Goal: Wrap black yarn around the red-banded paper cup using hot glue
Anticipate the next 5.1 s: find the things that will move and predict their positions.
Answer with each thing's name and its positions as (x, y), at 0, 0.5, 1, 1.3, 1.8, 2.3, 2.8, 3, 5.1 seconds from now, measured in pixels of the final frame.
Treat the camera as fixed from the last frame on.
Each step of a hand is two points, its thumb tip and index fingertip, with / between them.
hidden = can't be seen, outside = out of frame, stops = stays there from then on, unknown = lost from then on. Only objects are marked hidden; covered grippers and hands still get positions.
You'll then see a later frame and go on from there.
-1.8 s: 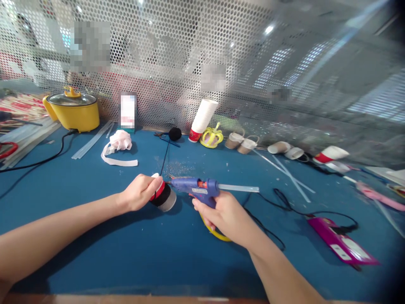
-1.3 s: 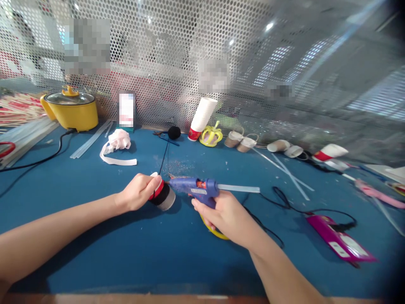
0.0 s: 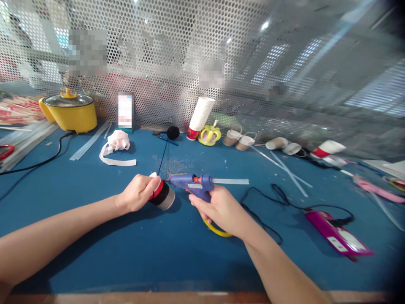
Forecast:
red-banded paper cup wrapped in black yarn: (162, 194) (162, 193) (165, 194) (163, 191) (162, 192) (165, 194) (165, 195) (165, 195) (157, 183)
blue hot glue gun: (195, 184) (205, 154) (204, 164) stops
black yarn strand: (163, 156) (163, 156) (163, 163) (169, 166) (172, 166) (171, 166) (169, 163) (168, 164) (167, 156)
left hand: (160, 177)/(147, 193) (159, 177)/(147, 192) (162, 180)/(150, 196) (161, 171)/(150, 188) (162, 169)/(151, 186) (160, 172)/(152, 191) (158, 177)/(144, 196) (157, 180)/(142, 197) (153, 163)/(151, 174)
right hand: (190, 196)/(191, 200) (202, 159)/(207, 167) (163, 159)/(162, 171) (167, 156)/(165, 163) (173, 154)/(173, 162) (170, 158)/(171, 167) (164, 163)/(166, 174) (162, 167)/(164, 176) (164, 192)/(166, 183)

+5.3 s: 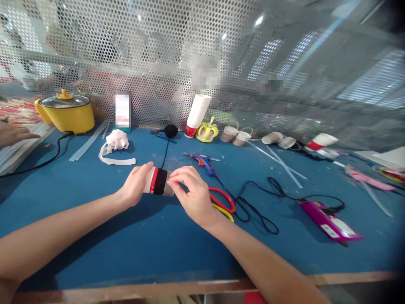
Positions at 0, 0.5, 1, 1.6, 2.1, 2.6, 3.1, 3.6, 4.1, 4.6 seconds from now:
red-banded paper cup wrapped in black yarn: (158, 182) (162, 182) (162, 180) (154, 170) (162, 183) (164, 186) (162, 189) (163, 187) (158, 185) (159, 185)
left hand: (154, 162)/(153, 174) (157, 167)/(158, 186) (154, 163)/(157, 181) (144, 155)/(141, 171) (151, 162)/(150, 180) (163, 170)/(163, 187) (165, 175)/(160, 187) (162, 173)/(155, 189) (157, 170)/(153, 183) (156, 169)/(154, 178)
right hand: (172, 179)/(172, 184) (169, 179)/(177, 194) (173, 185)/(176, 193) (183, 183)/(188, 188) (182, 176)/(183, 184) (173, 189)/(169, 177) (190, 167)/(192, 178) (175, 179)/(181, 187) (192, 172)/(195, 181) (176, 201)/(173, 174)

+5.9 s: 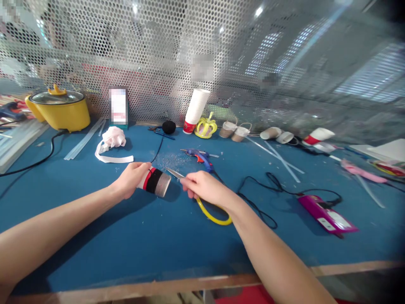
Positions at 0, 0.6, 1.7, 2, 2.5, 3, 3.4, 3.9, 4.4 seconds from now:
red-banded paper cup wrapped in black yarn: (156, 182) (159, 186) stops
blue hot glue gun: (201, 156) (201, 156) (199, 156) (199, 161) (194, 177) (192, 179) (190, 185) (186, 191) (188, 188)
left hand: (154, 164)/(151, 173) (157, 168)/(153, 181) (161, 172)/(157, 184) (158, 171)/(153, 183) stops
right hand: (182, 186)/(183, 193) (204, 165)/(205, 162) (193, 168)/(190, 170) (193, 173)/(194, 179) (188, 189)/(193, 195) (188, 191)/(193, 197) (188, 195)/(188, 198) (186, 197)/(185, 199) (186, 197)/(183, 196)

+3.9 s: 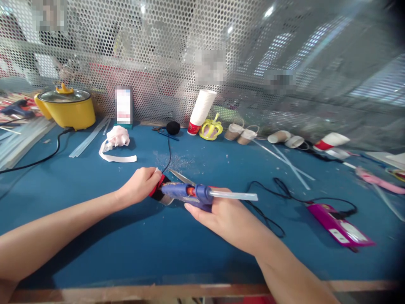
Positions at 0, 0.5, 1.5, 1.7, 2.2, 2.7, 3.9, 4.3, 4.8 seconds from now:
red-banded paper cup wrapped in black yarn: (162, 190) (162, 190) (164, 190) (164, 191) (162, 190) (164, 190) (166, 185) (164, 181) (167, 184)
blue hot glue gun: (189, 194) (191, 191) (197, 180) (198, 183) (190, 193) (198, 179) (209, 160) stops
right hand: (189, 200)/(188, 202) (189, 201)/(186, 200) (192, 191)/(200, 202) (192, 191)/(199, 202) (188, 202)/(187, 202) (192, 189)/(200, 200) (163, 150)/(162, 161) (173, 146)/(174, 152) (171, 149)/(172, 157)

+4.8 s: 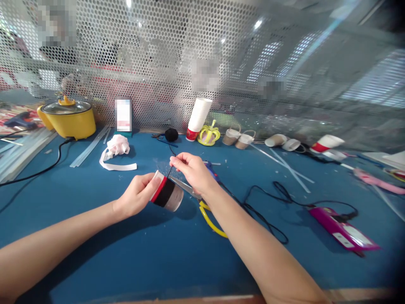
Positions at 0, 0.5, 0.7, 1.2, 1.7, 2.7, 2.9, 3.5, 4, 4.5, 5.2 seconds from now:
red-banded paper cup wrapped in black yarn: (167, 193) (168, 193) (168, 193) (166, 185) (161, 188) (157, 185) (156, 185) (153, 179) (158, 186) (160, 191) (159, 190)
blue hot glue gun: (209, 169) (209, 169) (209, 169) (209, 169) (209, 169) (209, 169) (209, 169) (209, 169) (209, 169) (204, 158) (190, 183)
black yarn strand: (171, 168) (169, 166) (168, 164) (158, 156) stops
left hand: (163, 176)/(157, 193) (162, 178)/(154, 195) (160, 180)/(152, 196) (158, 175)/(157, 188) (160, 169)/(159, 184) unknown
right hand: (170, 157)/(171, 165) (164, 163)/(167, 172) (163, 166)/(166, 174) (169, 157)/(165, 173) (162, 202)/(164, 178) (179, 185)/(181, 194) (181, 179)/(181, 189) (199, 172)/(205, 179) (209, 169)/(212, 167) (207, 169)/(208, 162) (187, 195)/(189, 198)

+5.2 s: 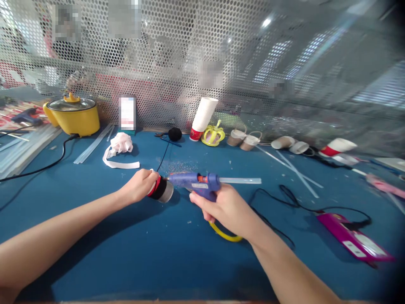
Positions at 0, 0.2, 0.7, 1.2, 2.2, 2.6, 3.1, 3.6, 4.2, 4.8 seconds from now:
blue hot glue gun: (198, 183) (191, 185) (182, 197) (181, 199) (189, 191) (192, 184) (188, 191) (185, 191) (192, 182) (195, 183)
right hand: (191, 195)/(193, 199) (186, 197)/(189, 204) (183, 203)/(183, 204) (183, 205)/(181, 205) (188, 200)/(193, 208) (188, 194)/(196, 207) (188, 199)/(190, 205) (187, 199)/(189, 205) (190, 193)/(195, 202) (189, 192)/(196, 203)

